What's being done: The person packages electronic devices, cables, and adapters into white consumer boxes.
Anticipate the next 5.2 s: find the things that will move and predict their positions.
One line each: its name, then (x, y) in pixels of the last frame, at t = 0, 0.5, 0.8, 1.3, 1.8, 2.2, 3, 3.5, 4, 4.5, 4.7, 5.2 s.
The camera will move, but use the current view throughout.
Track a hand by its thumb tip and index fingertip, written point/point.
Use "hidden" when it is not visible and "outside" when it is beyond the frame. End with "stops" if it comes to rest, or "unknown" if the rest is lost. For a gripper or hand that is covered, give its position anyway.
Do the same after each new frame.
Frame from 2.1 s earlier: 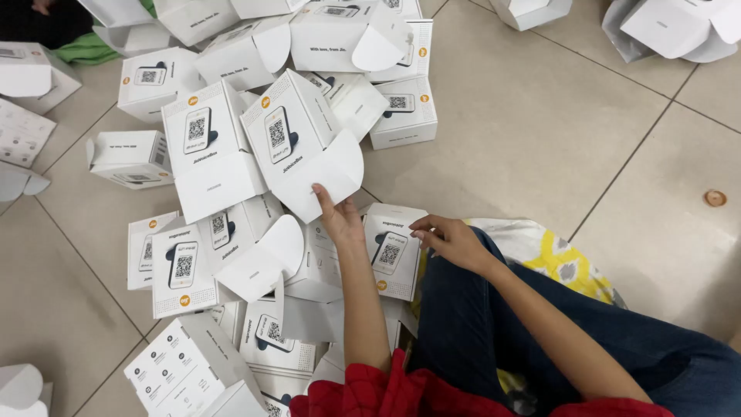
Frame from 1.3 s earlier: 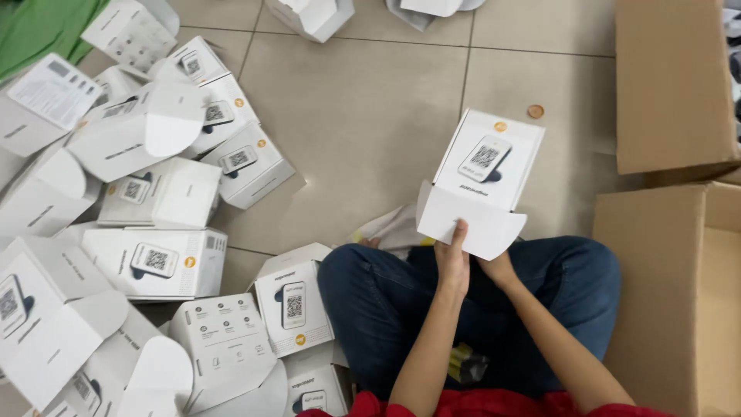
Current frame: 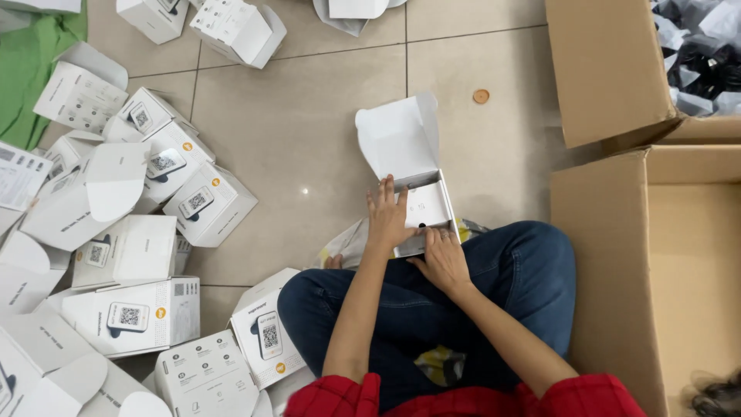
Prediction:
white product box with QR code picture: (419, 211) (419, 211) (420, 209) (422, 211) (435, 224) stops
coiled black USB cable: hidden hidden hidden hidden outside outside outside (722, 371) (710, 342) outside (525, 283) (450, 230)
power adapter in translucent wrap: hidden hidden hidden hidden hidden hidden outside outside outside outside (541, 333) (502, 303)
left hand: (421, 227)/(406, 186) (410, 231)/(411, 221) (416, 235)/(415, 236) (415, 238)/(415, 234) (477, 245)/(486, 227) (697, 397)/(690, 393) outside/(703, 393) outside/(707, 396) outside (669, 355)/(664, 331) (544, 289)/(543, 264) (444, 242)/(439, 218)
right hand: (409, 260)/(427, 231) (416, 260)/(425, 245) (419, 258)/(426, 255) (418, 262)/(427, 249) (474, 265)/(469, 250) outside (716, 390)/outside (703, 388)/outside (703, 356)/(725, 357) outside (541, 286)/(531, 303) (510, 260)/(496, 265)

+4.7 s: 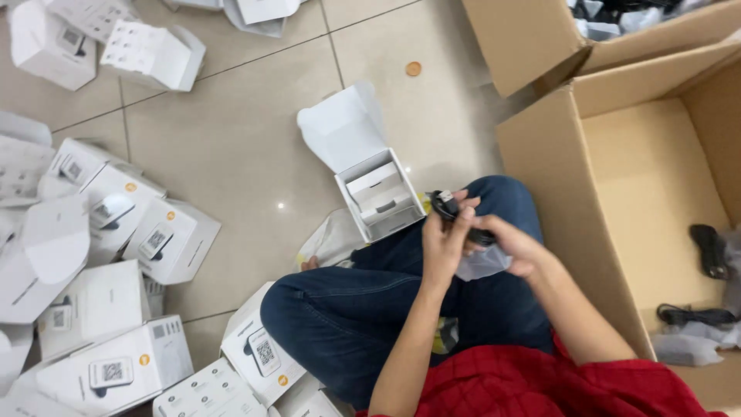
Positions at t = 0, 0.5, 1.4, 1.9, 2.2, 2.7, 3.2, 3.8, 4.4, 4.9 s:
white product box with QR code picture: (380, 196) (380, 196) (380, 196) (377, 180) (376, 179) (379, 186) (377, 184) (372, 175) stops
coiled black USB cable: (456, 217) (381, 187) (376, 170) (376, 170) (376, 170) (376, 170) (376, 170) (376, 170) hidden hidden
power adapter in translucent wrap: (483, 261) (447, 245) (374, 207) (366, 197) (385, 180) (383, 182) (377, 177) (374, 174) hidden hidden
left hand: (469, 215)/(467, 194) (381, 202)/(369, 179) (391, 215)/(381, 200) (382, 195)/(360, 190) (397, 186)/(377, 174) (388, 196)/(374, 170) (381, 189)/(365, 167) (391, 200)/(377, 188) (365, 165)/(360, 161) (369, 192)/(360, 162)
right hand: (474, 217)/(470, 236) (446, 204)/(435, 212) (367, 184)/(365, 194) (399, 191)/(404, 180) (398, 190)/(407, 186) (404, 195)/(408, 190) (402, 193)/(406, 189) (399, 187)/(402, 176) (399, 197)/(393, 169) (395, 197)/(398, 160)

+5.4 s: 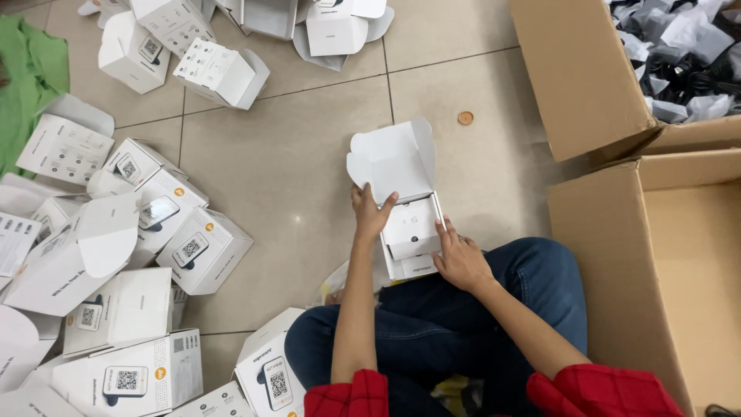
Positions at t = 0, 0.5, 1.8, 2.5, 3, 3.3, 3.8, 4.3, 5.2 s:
white product box with QR code picture: (411, 232) (420, 232) (399, 231) (399, 221) (402, 217) (403, 219) (408, 234) (442, 224) outside
left hand: (393, 194)/(367, 183) (404, 259)/(397, 245) (391, 240)/(362, 226) (408, 254)/(402, 248) (412, 262)/(389, 251) (408, 255)/(384, 259) (381, 245)/(397, 260) (400, 256)/(404, 235) outside/(690, 415)
right hand: (434, 254)/(442, 221) (438, 255)/(448, 240) (434, 237)/(450, 200) (419, 239)/(444, 234) (423, 249)/(445, 224) (428, 234)/(452, 227) (430, 228)/(435, 239) (477, 265)/(489, 237) outside

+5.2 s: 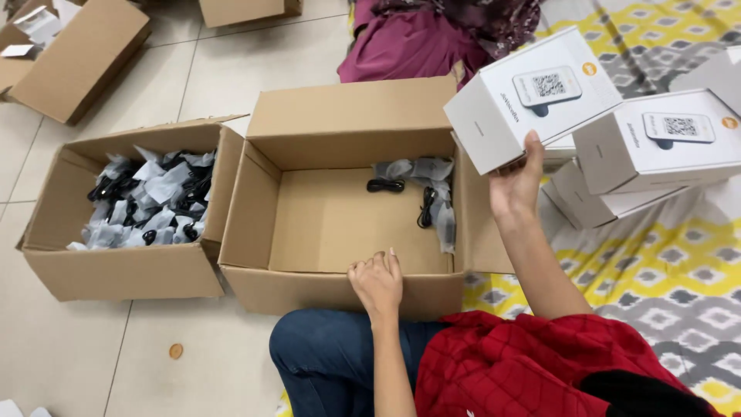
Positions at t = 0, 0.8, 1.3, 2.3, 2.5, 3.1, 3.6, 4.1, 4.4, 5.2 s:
white product box with QR code picture: (533, 101) (561, 49) (565, 99) hidden hidden hidden hidden hidden hidden hidden
left hand: (391, 251)/(383, 257) (394, 248)/(388, 256) (398, 248)/(388, 248) outside outside outside outside outside outside outside
right hand: (535, 138)/(522, 126) (538, 55)/(560, 82) (489, 95)/(525, 94) outside outside outside outside outside outside outside

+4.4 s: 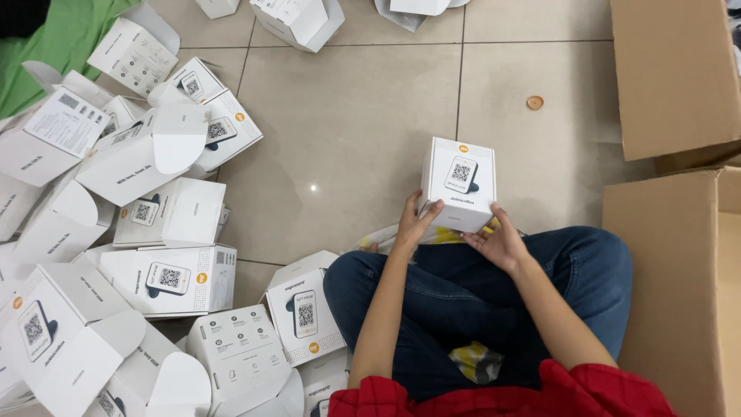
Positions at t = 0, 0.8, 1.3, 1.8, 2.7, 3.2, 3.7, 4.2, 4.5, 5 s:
white product box with QR code picture: (459, 184) (449, 168) (461, 186) (467, 203) (459, 197) (459, 198) (456, 201) (459, 202) (456, 198) (465, 204)
left hand: (443, 203)/(421, 189) (422, 204)/(436, 221) (463, 220)/(470, 225) (484, 195)/(481, 197) (452, 211)/(450, 172) (449, 218)/(450, 220) (453, 224)/(448, 220) (465, 218)/(457, 203) (452, 224)/(445, 212) (666, 301)/(677, 290)
right hand: (495, 204)/(474, 216) (497, 205)/(478, 218) (452, 262)/(455, 248) (453, 241)/(460, 218) (442, 240)/(456, 221) (442, 242)/(455, 240) (441, 249)/(455, 243) (441, 253)/(454, 243) (450, 244)/(452, 232) outside

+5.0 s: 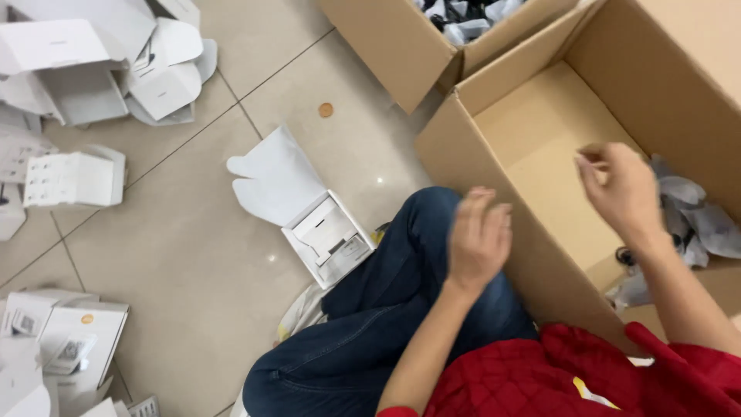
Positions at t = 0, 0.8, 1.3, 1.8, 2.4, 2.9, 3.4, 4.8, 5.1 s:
coiled black USB cable: (628, 255) (570, 220) (597, 197) (529, 198) (320, 298) (327, 274) (299, 261) (323, 255) (323, 255)
power adapter in translucent wrap: hidden (614, 223) (567, 214) (550, 177) (341, 294) (333, 283) (278, 301) (334, 282) (335, 282)
left hand: (496, 220)/(496, 207) (595, 259)/(576, 239) (591, 251)/(571, 236) (519, 259)/(512, 249) (333, 311)/(320, 288) (341, 290)/(320, 282) (291, 295)/(292, 295) (349, 304)/(303, 277) (348, 299)/(309, 277)
right hand: (577, 166)/(583, 162) (573, 248)/(575, 219) (566, 227)/(590, 197) (545, 183)/(540, 171) (352, 298)/(349, 290) (339, 283)/(342, 272) (328, 263)/(314, 260) (340, 289)/(331, 268) (340, 290)/(333, 271)

